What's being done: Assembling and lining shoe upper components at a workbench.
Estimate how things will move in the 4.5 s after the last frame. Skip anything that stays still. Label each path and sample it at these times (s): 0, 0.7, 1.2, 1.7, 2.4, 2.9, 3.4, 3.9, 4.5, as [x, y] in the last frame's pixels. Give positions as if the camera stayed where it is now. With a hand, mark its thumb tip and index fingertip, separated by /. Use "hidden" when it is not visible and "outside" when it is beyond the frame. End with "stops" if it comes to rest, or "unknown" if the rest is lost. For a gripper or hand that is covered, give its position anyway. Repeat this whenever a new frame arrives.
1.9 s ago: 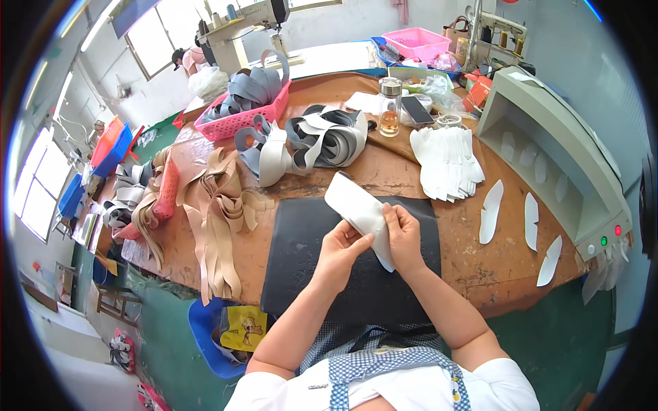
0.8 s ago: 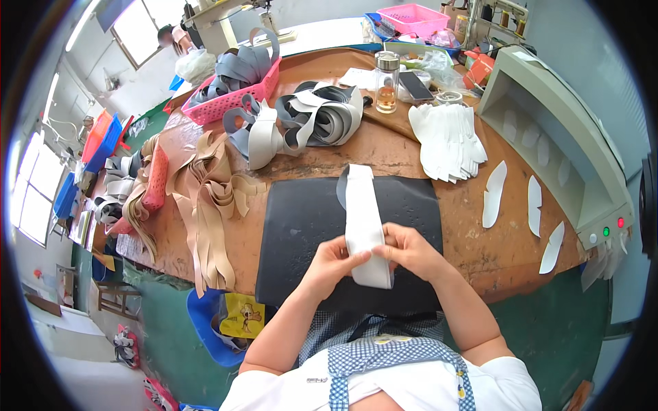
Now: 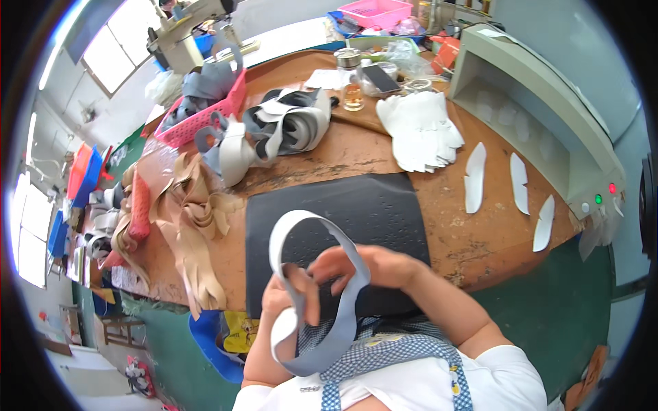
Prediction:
grey-blue shoe upper loop with white backing: [317, 291] [313, 174] [328, 204] stops
tan lining strip: hidden hidden hidden [194, 244] [194, 245] [183, 209] [221, 208] [255, 210] [304, 197]
tan lining strip: hidden hidden hidden hidden hidden [217, 225] [218, 222] [218, 218] [233, 251]
left hand: [286, 300]/[299, 290] [284, 228]/[276, 196] [200, 234]/[187, 231] [212, 230]/[208, 219] [218, 233]/[211, 227] [162, 165]/[173, 163] [208, 152]/[223, 151] [242, 190]/[264, 191] [262, 287]/[260, 255]
right hand: [368, 266]/[321, 259] [355, 129]/[347, 135] [378, 153]/[372, 143] [291, 266]/[280, 263] [307, 291]/[299, 290] [308, 290]/[302, 289] [240, 215]/[241, 206] [269, 192]/[268, 191] [363, 152]/[344, 159]

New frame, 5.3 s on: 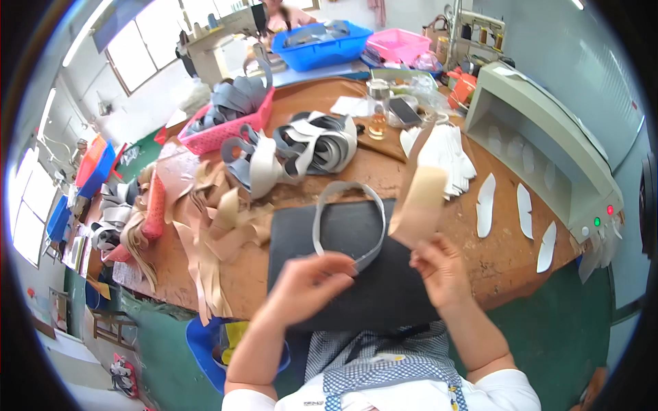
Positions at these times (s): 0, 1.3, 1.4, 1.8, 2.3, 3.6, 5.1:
grey-blue shoe upper loop with white backing: [349, 226] [349, 226] [349, 226] [349, 226] [349, 226] [374, 261] [374, 255]
tan lining strip: [419, 200] [412, 245] [412, 245] [413, 245] [442, 252] [363, 298] [360, 247]
left hand: [346, 281]/[351, 266] [393, 267]/[387, 274] [393, 265]/[388, 272] [396, 268]/[391, 271] [358, 258]/[359, 250] [358, 271]/[354, 259] [350, 275]/[346, 267]
right hand: [423, 246]/[424, 240] [402, 278]/[400, 266] [402, 278]/[400, 267] [401, 278]/[400, 262] [439, 283]/[436, 264] [380, 267]/[368, 254] [384, 263]/[388, 240]

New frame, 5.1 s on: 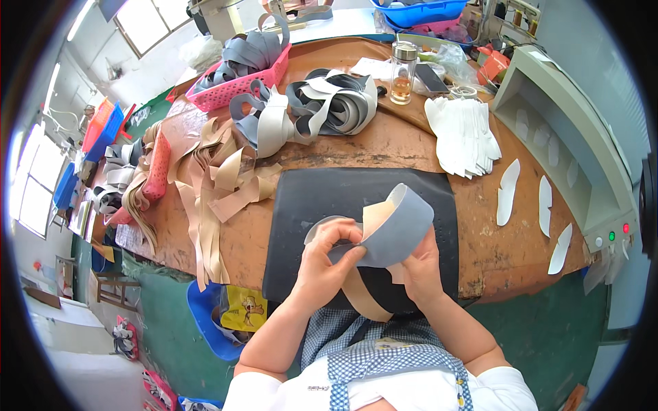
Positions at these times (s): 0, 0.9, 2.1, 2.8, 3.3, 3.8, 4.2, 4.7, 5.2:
grey-blue shoe upper loop with white backing: [389, 232] [375, 221] [370, 219] [366, 234] [360, 240] [356, 245] [356, 243] [354, 243] [358, 255]
tan lining strip: [374, 221] [363, 279] [357, 206] [340, 226] [314, 234] [311, 235] [309, 236] [308, 235] [310, 241]
left hand: [360, 250]/[357, 242] [362, 264]/[361, 253] [356, 251]/[357, 225] [361, 261]/[358, 258] [358, 270]/[354, 265] [367, 264]/[364, 260] [366, 255]/[365, 258] [361, 261]/[358, 265] [361, 264]/[360, 267]
right hand: [399, 242]/[405, 216] [388, 233]/[382, 220] [387, 225]/[385, 212] [384, 235]/[380, 221] [384, 229]/[379, 217] [379, 234]/[372, 225] [378, 238]/[377, 230] [370, 251]/[370, 239] [378, 246]/[373, 227]

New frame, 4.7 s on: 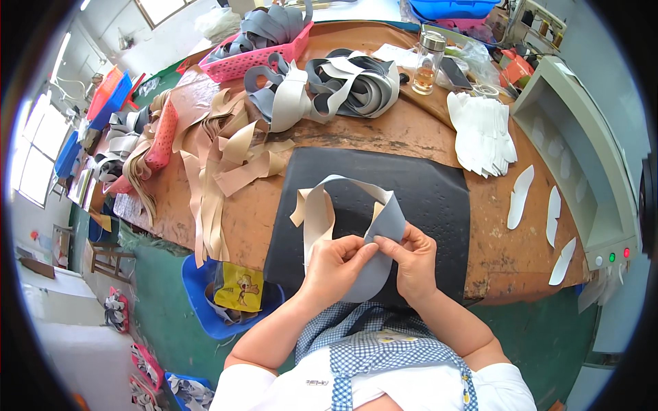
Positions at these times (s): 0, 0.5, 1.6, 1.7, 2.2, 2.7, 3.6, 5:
grey-blue shoe upper loop with white backing: [366, 230] [370, 243] [365, 250] [365, 249] [362, 255] [359, 257] [366, 214] [372, 224]
tan lining strip: [319, 218] [321, 224] [324, 221] [324, 221] [328, 223] [332, 221] [328, 239] [400, 199]
left hand: [372, 250]/[367, 253] [372, 253]/[369, 256] [366, 245]/[364, 246] [364, 245]/[362, 245] [368, 249]/[367, 244] [364, 248]/[363, 246] [379, 265]/[371, 268] [359, 240]/[375, 225]
right hand: [383, 240]/[383, 228] [392, 235]/[389, 215] [383, 234]/[381, 215] [383, 233]/[382, 216] [388, 227]/[392, 222] [382, 234]/[387, 230] [371, 142]/[370, 135] [390, 272]/[395, 262]

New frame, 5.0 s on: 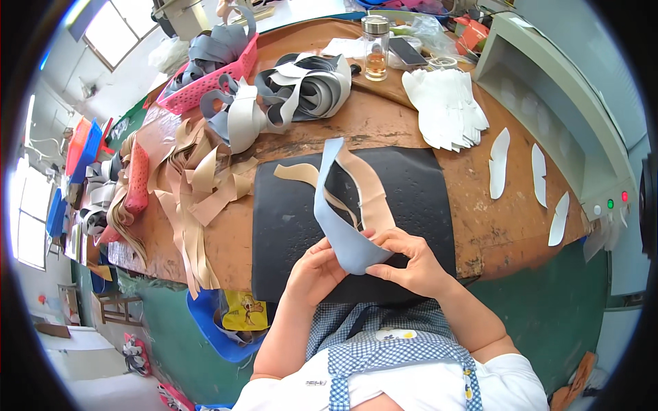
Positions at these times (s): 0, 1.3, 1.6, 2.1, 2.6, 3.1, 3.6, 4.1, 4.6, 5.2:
grey-blue shoe upper loop with white backing: [344, 226] [315, 219] [311, 222] [314, 220] [315, 219] [316, 221] [311, 223] [314, 228] [312, 234] [311, 237]
tan lining strip: [368, 195] [345, 204] [346, 206] [350, 206] [350, 205] [347, 207] [341, 209] [339, 209] [333, 212] [326, 212]
left hand: [334, 245]/[350, 226] [332, 259]/[329, 241] [337, 260]/[332, 248] [329, 256]/[326, 242] [338, 259]/[333, 247] [330, 259]/[328, 244] [323, 250]/[321, 239] [333, 257]/[329, 246] [324, 254]/[321, 244] [313, 252]/[312, 244]
right hand: [371, 272]/[375, 261] [348, 274]/[352, 259] [351, 272]/[353, 260] [350, 275]/[355, 269] [350, 260]/[361, 258] [345, 263]/[351, 265] [347, 267]/[355, 266] [348, 257]/[352, 258] [344, 259]/[346, 258] [337, 262]/[336, 259]

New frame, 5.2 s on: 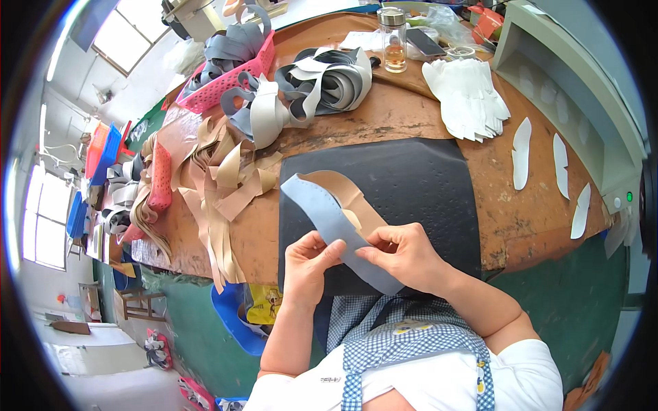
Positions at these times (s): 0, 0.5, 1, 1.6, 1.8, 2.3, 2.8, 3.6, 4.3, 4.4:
grey-blue shoe upper loop with white backing: [337, 228] [333, 221] [324, 213] [325, 226] [323, 228] [328, 232] [329, 238] [341, 245] [325, 161] [322, 163]
tan lining strip: [352, 203] [339, 194] [322, 187] [324, 194] [320, 196] [316, 197] [321, 202] [341, 200] [338, 208] [339, 139]
left hand: [340, 243]/[338, 235] [323, 224]/[324, 212] [318, 219]/[314, 201] [326, 229]/[320, 212] [305, 221]/[305, 206] [319, 230]/[313, 213] [302, 227]/[298, 216] [299, 225]/[294, 227] [352, 118]/[361, 111] [393, 225]/[398, 209]
right hand: [363, 253]/[363, 251] [353, 235]/[347, 224] [344, 221]/[338, 211] [337, 222]/[336, 218] [341, 229]/[340, 227] [337, 227]/[338, 226] [342, 243]/[344, 240] [344, 238]/[347, 237] [418, 161]/[408, 153] [414, 212]/[395, 199]

